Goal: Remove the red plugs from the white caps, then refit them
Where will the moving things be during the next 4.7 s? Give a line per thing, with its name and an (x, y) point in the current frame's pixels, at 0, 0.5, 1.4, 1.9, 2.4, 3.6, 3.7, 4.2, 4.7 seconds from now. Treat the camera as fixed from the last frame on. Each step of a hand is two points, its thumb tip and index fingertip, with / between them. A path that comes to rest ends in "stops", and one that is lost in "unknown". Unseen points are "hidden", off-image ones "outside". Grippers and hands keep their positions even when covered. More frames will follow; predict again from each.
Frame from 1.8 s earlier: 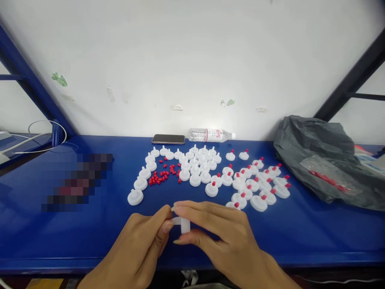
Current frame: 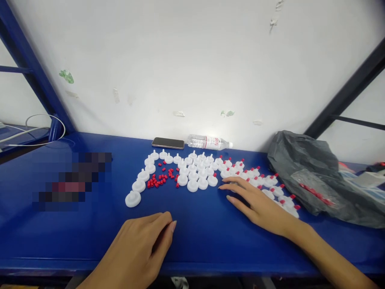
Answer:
white nozzle cap: (203, 184) (203, 184) (205, 196) (193, 212) (194, 212) (196, 216) (197, 216) (201, 213) (203, 220)
left hand: (174, 223)/(163, 246) (173, 224)/(163, 248) (171, 199)/(177, 187) (171, 199)/(178, 189) (159, 192)/(160, 184) (182, 212)/(192, 207) (184, 212)/(195, 208) (187, 211)/(193, 208) (188, 217)/(186, 239)
right hand: (231, 200)/(219, 188) (222, 190)/(212, 178) (205, 206)/(201, 189) (196, 218)/(186, 205) (196, 219)/(187, 204) (197, 222)/(189, 208) (197, 222)/(188, 207) (202, 217)/(195, 199) (201, 226)/(194, 205)

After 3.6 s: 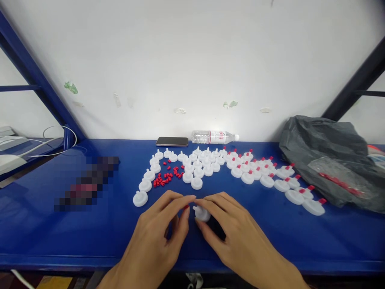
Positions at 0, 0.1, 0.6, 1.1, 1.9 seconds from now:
left hand: (186, 210)/(196, 204) (188, 210)/(199, 205) (192, 208)/(198, 206) (192, 215)/(192, 237) (189, 219)/(197, 227)
right hand: (203, 220)/(193, 206) (203, 219)/(193, 204) (207, 214)/(199, 197) (206, 224)/(197, 203) (205, 219)/(193, 207)

